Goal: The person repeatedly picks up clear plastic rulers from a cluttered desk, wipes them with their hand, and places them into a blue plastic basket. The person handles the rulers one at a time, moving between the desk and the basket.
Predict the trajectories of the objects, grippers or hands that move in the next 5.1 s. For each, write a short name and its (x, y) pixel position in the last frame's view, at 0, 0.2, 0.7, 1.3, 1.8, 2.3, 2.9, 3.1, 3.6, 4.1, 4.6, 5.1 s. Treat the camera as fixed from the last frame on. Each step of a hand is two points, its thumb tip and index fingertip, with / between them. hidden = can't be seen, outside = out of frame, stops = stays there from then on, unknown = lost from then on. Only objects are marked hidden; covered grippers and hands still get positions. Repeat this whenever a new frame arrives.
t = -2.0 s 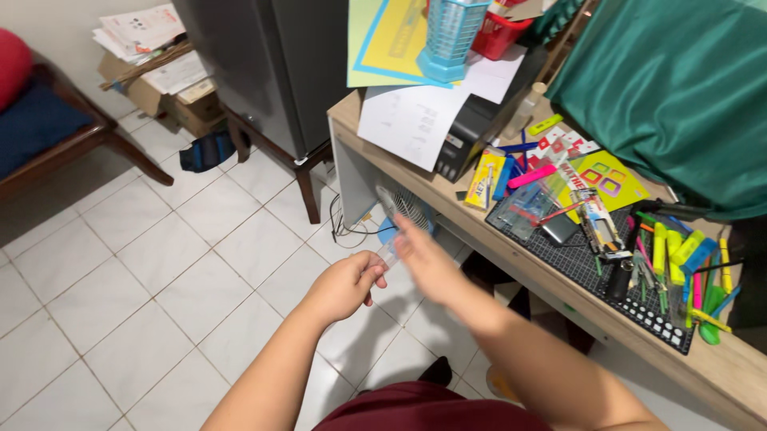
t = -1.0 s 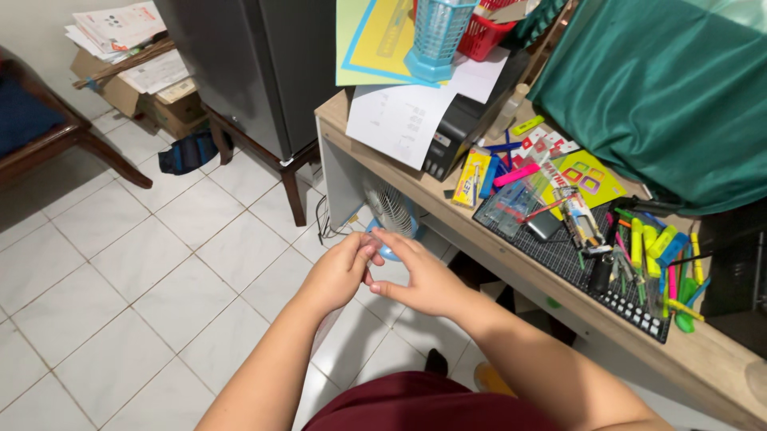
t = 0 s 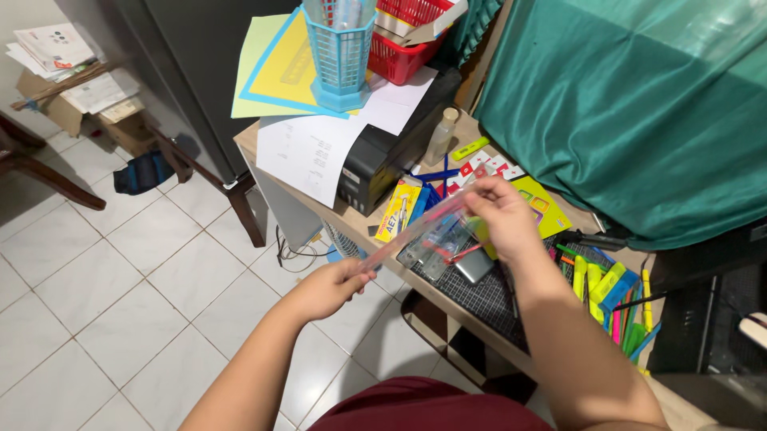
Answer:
long clear plastic stencil ruler: (424, 221) (430, 219) (413, 195) (333, 199) (334, 135) (392, 119) outside outside outside outside outside outside
left hand: (367, 278)/(372, 280) (373, 275)/(378, 276) (359, 251)/(352, 234) (288, 225)/(289, 225) (257, 193)/(274, 199) (307, 179)/(315, 189) (303, 94)/(300, 81) (306, 77)/(289, 50) (311, 51)/(291, 5) outside outside outside
right hand: (469, 199)/(469, 191) (483, 190)/(485, 178) (353, 279)/(341, 228) (371, 196)/(386, 189) (380, 132)/(414, 120) (385, 138)/(385, 141) outside outside outside outside outside outside

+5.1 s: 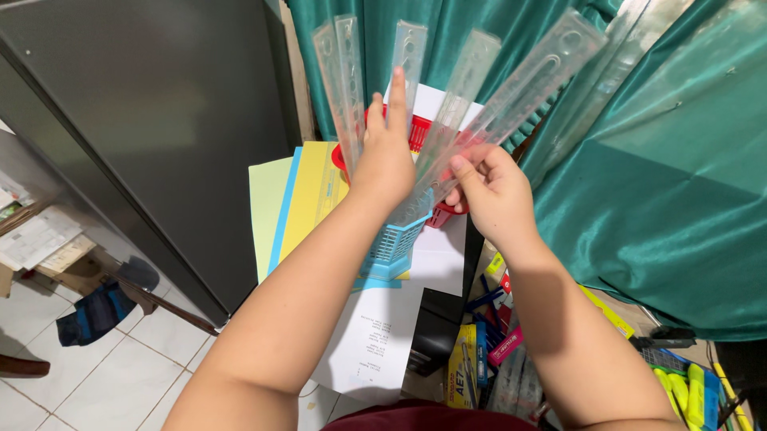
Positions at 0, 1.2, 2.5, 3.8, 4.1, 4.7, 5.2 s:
long clear plastic stencil ruler: (497, 122) (363, 136) (384, 168) stops
long clear ruler with green label: hidden hidden (565, 372) (521, 348) (521, 343) (625, 337) (632, 383)
pink highlighter: (507, 345) (507, 345) (507, 345) (531, 348) (530, 347) (537, 354) (529, 357)
left hand: (400, 152)/(395, 70) (391, 242)/(352, 175) (407, 305)/(390, 298) (533, 353)/(526, 339) (531, 351)/(524, 339) (560, 376)/(537, 349) (552, 425)/(541, 418)
right hand: (458, 161)/(457, 161) (353, 190)/(374, 190) (608, 331)/(617, 322) (546, 356)/(552, 294) (546, 341)/(551, 292) (674, 296)/(673, 288) (738, 350)/(742, 345)

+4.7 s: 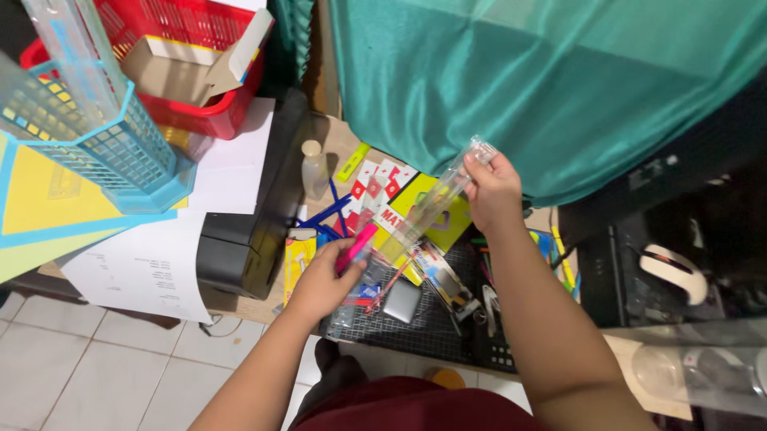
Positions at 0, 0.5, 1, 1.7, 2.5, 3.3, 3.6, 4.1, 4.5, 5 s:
long clear ruler with green label: (429, 210) (423, 253) (286, 324) outside outside outside outside outside outside outside
pink highlighter: (356, 247) (347, 260) stops
left hand: (363, 263)/(349, 242) (351, 311)/(349, 307) (190, 415)/(198, 400) outside outside outside outside outside unknown
right hand: (470, 156)/(471, 147) (505, 197)/(510, 191) (388, 235)/(391, 236) outside outside outside outside unknown

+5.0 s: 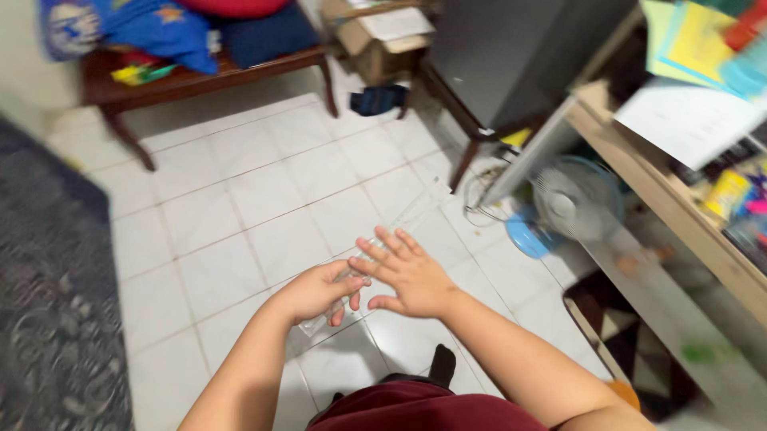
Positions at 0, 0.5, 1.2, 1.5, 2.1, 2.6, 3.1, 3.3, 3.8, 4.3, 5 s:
long clear ruler with green label: (374, 257) (456, 249) (611, 218) (670, 224) (667, 196) (601, 169) (619, 166) (632, 171) (638, 180) (674, 228) outside
left hand: (359, 283)/(366, 286) (422, 263)/(418, 269) (570, 230)/(572, 204) (618, 231)/(625, 207) (631, 194)/(634, 176) (614, 185)/(629, 167) (637, 186)/(657, 168) (646, 194)/(667, 176) (686, 223)/(709, 200) (735, 277)/outside (707, 229)/(716, 214)
right hand: (370, 307)/(354, 257) (548, 212)/(533, 213) (684, 206)/(739, 185) (610, 254)/(628, 211) outside (700, 202)/(696, 203) (702, 204)/(714, 217) (760, 228)/outside (747, 243)/outside (745, 283)/(735, 280) outside

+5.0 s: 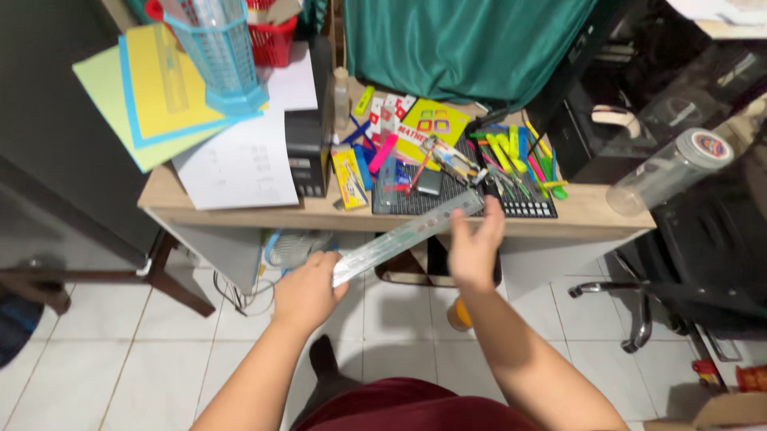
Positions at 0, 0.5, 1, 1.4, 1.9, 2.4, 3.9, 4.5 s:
long clear ruler with green label: (405, 238) (376, 168) (386, 139) (428, 121) (437, 103) (376, 15) outside outside
left hand: (346, 283)/(338, 260) (318, 204)/(313, 179) (330, 173)/(326, 148) (360, 160)/(354, 168) (360, 147)/(362, 151) (256, 126)/(255, 133) (239, 87)/(181, 48) (243, 92)/(170, 54)
right hand: (456, 211)/(483, 196) (365, 203)/(371, 164) (409, 159)/(396, 171) (418, 130)/(413, 137) (433, 114)/(426, 118) (367, 25)/(362, 19) (197, 28)/(209, 28) (237, 22)/outside

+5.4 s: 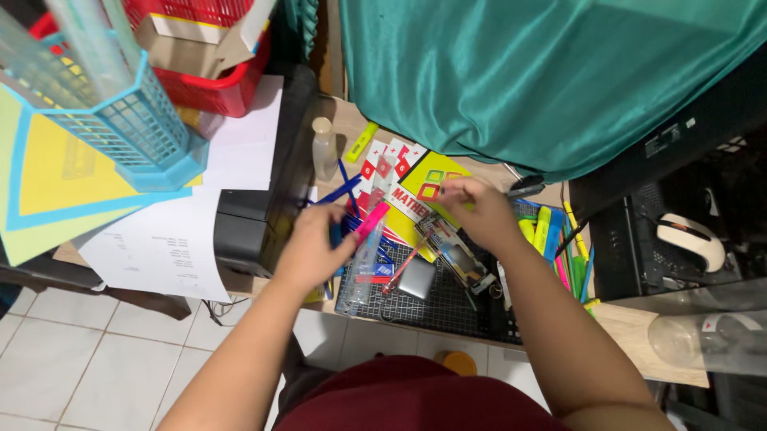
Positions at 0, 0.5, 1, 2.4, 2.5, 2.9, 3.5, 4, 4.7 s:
short clear ruler with blue label: (362, 263) (376, 240) (383, 211) outside outside outside hidden hidden hidden
red pencil: (401, 268) (408, 268) (411, 269) (397, 324) (397, 324) hidden hidden hidden hidden
left hand: (355, 238)/(339, 216) (381, 270)/(364, 245) (373, 255)/(361, 239) outside outside outside unknown
right hand: (442, 201)/(444, 188) (429, 250)/(431, 236) (426, 253)/(428, 239) outside outside outside unknown

